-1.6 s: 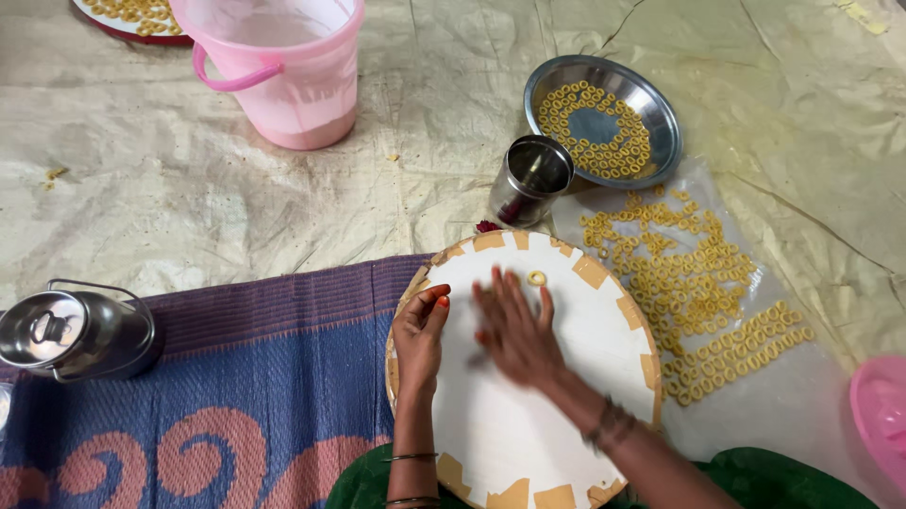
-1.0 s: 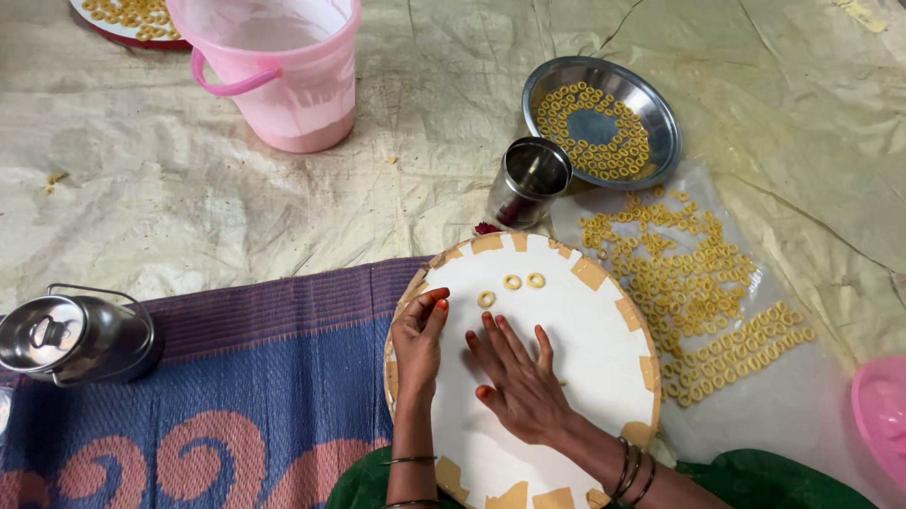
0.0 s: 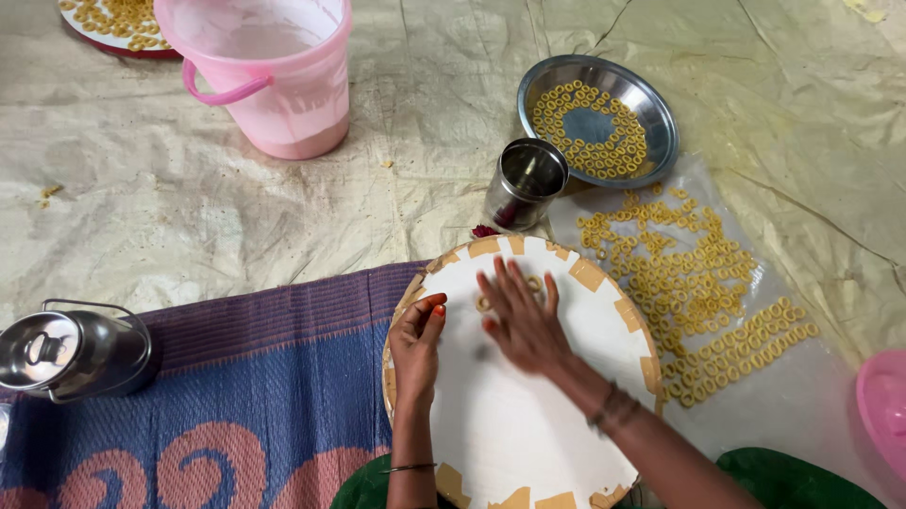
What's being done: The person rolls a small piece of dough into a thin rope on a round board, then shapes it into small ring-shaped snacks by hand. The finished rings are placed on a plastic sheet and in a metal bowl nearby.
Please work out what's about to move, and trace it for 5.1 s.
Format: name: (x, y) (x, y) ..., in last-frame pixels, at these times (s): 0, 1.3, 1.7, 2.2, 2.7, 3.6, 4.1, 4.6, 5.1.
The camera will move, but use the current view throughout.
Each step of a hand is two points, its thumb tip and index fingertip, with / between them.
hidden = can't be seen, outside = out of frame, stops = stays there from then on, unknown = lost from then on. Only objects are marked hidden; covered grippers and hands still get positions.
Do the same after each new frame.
small dough ring: hidden hidden hidden (522, 333) (521, 336) (493, 319) (500, 328) (502, 335) (477, 307)
left hand: (441, 310)/(444, 299) (439, 311)/(442, 301) (438, 312)/(442, 301) (454, 312)/(459, 302) (501, 335)/(507, 334) (491, 328)/(498, 320) (497, 341)/(502, 323) (496, 342)/(496, 333) (476, 316)/(478, 300)
right hand: (482, 320)/(482, 273) (495, 349)/(493, 299) (493, 342)/(490, 293) (547, 337)/(544, 325) (542, 336)/(539, 327) (499, 344)/(491, 343) (513, 341)/(505, 345) (510, 343)/(504, 341) (518, 329)/(519, 323)

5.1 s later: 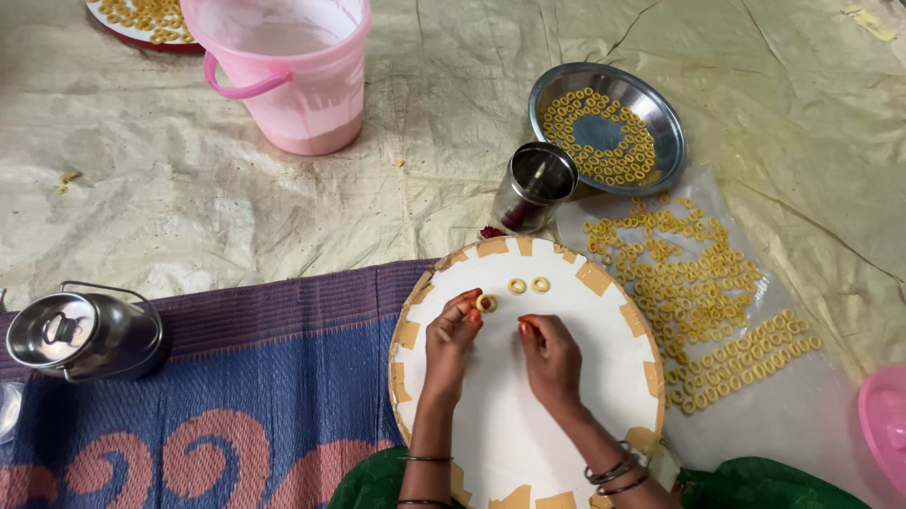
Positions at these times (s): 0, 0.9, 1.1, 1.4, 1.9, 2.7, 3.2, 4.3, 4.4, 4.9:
small dough ring: (483, 303) (469, 325) (467, 334) (473, 330) (482, 326) (617, 356) (697, 341) (650, 394) (648, 397) hidden
left hand: (482, 311)/(484, 296) (475, 334)/(474, 315) (476, 341)/(475, 324) (458, 338)/(472, 324) (477, 332)/(483, 319) (606, 368)/(608, 357) (585, 360)/(550, 312) (596, 359)/(553, 313) (598, 359)/(554, 312) (602, 363)/(559, 316)
right hand: (523, 326)/(524, 320) (503, 336)/(505, 330) (503, 336)/(506, 329) (510, 337)/(512, 328) (519, 337)/(519, 325) (622, 340)/(602, 336) (700, 335)/(699, 327) (652, 400)/(651, 390) (655, 396)/(651, 388) (676, 367)/(672, 363)

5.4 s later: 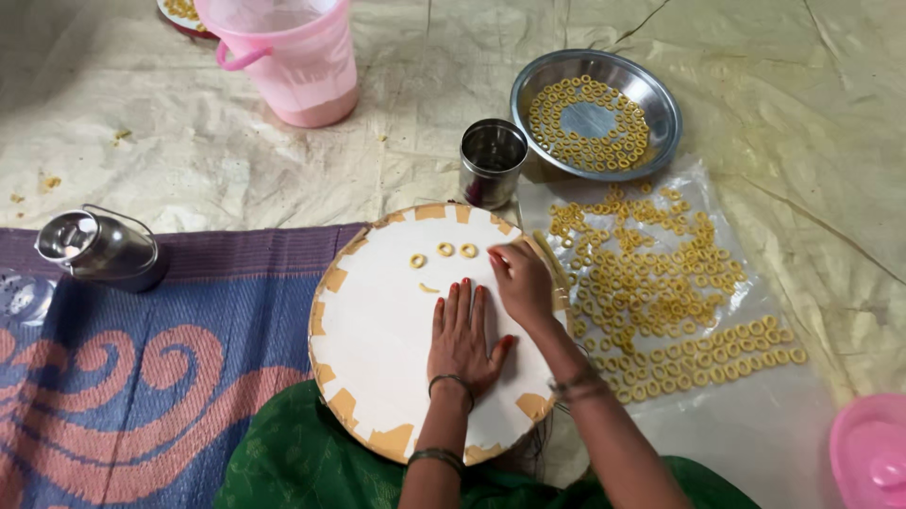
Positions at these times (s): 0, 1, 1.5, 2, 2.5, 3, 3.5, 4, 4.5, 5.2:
small dough ring: (469, 250) (779, 344) (807, 370) stops
small dough ring: (446, 249) (446, 249) (446, 249) (446, 249) (446, 249) (442, 252) (707, 288) (783, 372) (791, 374) (797, 373)
right hand: (493, 259)/(492, 252) (774, 345)/(781, 346) (807, 375)/(812, 376) (819, 364)/(824, 357) (552, 265)/(552, 257) (445, 252)/(441, 246) (701, 286)/(705, 283) (783, 373)/(790, 376) (789, 369)/(793, 366) (537, 268)/(537, 261)

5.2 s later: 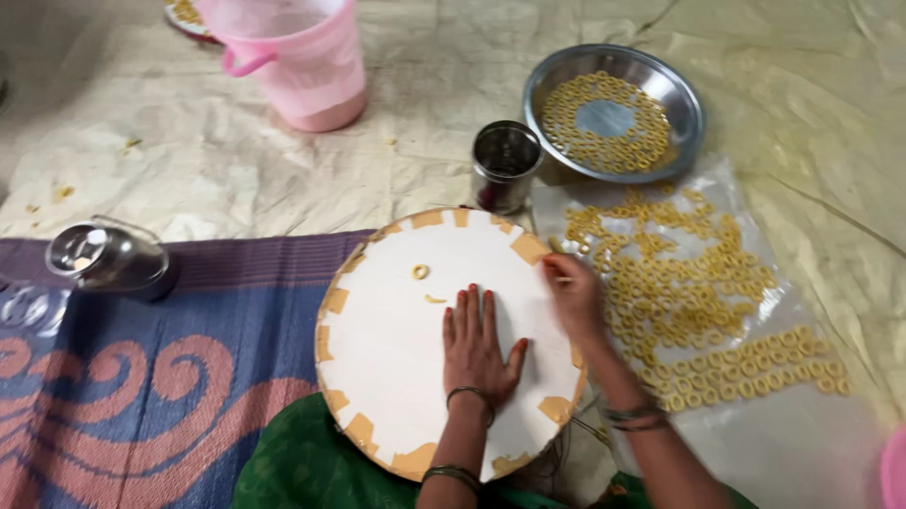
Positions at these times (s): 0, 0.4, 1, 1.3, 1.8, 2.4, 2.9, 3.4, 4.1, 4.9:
small dough ring: (420, 271) (411, 269) (773, 314) (814, 378) (817, 379) (817, 382) (817, 385) (817, 385) hidden hidden
thick dough rope: (564, 256) (564, 256) (564, 256) (564, 256) (564, 256) (564, 256) (563, 259) (607, 262) (451, 326) (390, 280)
left hand: (524, 337)/(483, 287) (508, 360)/(485, 301) (520, 337)/(481, 288) (512, 332)/(471, 284) (511, 330)/(470, 282) (513, 333)/(474, 283) (516, 336)/(477, 289) (520, 337)/(479, 288) (409, 333)/(383, 304) (335, 295)/(347, 275)
right hand: (543, 267)/(543, 259) (418, 266)/(410, 259) (767, 315)/(771, 309) (811, 382)/(817, 381) (808, 379)/(810, 377) (732, 311)/(735, 305) (573, 270)/(583, 264) (622, 261)/(615, 259) (473, 334)/(466, 314) (390, 231)/(405, 192)

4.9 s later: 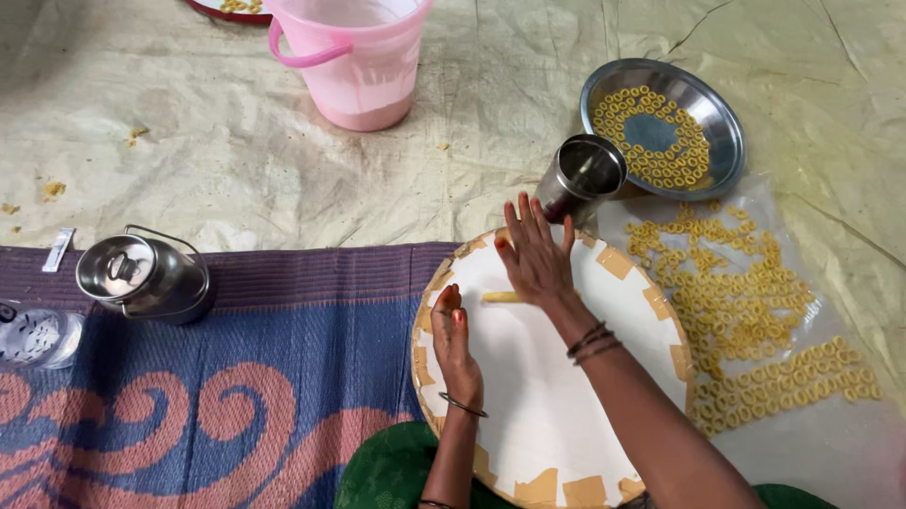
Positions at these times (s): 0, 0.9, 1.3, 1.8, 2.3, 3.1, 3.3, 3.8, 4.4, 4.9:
thick dough rope: (518, 297) (530, 332) (536, 328) (557, 364) (560, 323) (573, 290) (574, 317) (597, 369) (598, 376) (578, 324)
right hand: (496, 244)/(509, 204) (522, 312)/(521, 268) (529, 298)/(542, 254) (558, 366)/(572, 317) (559, 307)/(571, 261) (573, 245)/(597, 210) (573, 302)/(584, 257) (542, 359)/(553, 311) (539, 388)/(534, 340) (502, 290)/(513, 247)

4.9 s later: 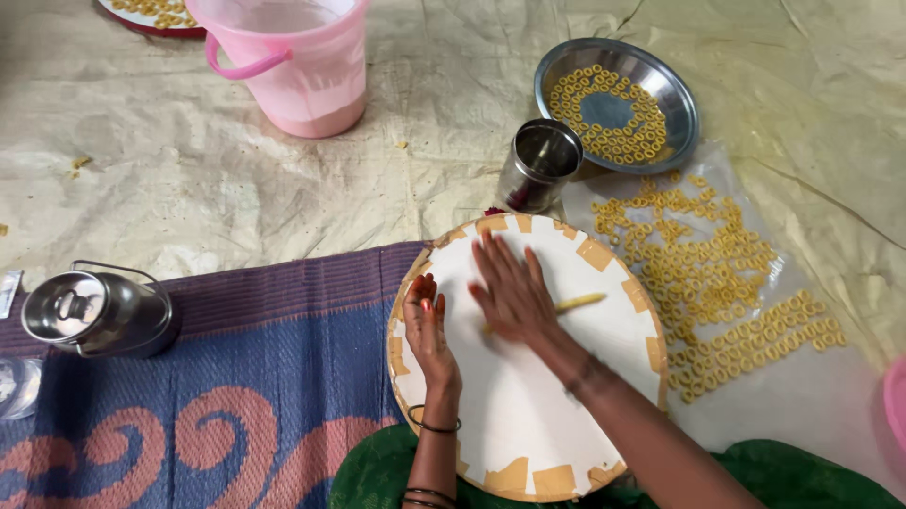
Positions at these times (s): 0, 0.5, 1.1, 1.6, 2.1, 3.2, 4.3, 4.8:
thick dough rope: (545, 312) (564, 364) (534, 300) (557, 381) (532, 307) (534, 330) (550, 348) (533, 341)
left hand: (424, 301)/(419, 278) (422, 300)/(420, 276) (414, 302)/(416, 275) (398, 300)/(404, 272) (381, 301)/(391, 271) (381, 295)/(393, 269) (390, 296)/(392, 269) (390, 296)/(391, 270)
right hand: (472, 285)/(479, 241) (502, 413)/(495, 358) (447, 262)/(457, 221) (489, 444)/(485, 389) (444, 281)/(445, 238) (443, 337)/(442, 287) (505, 337)/(497, 330) (521, 313)/(499, 318)

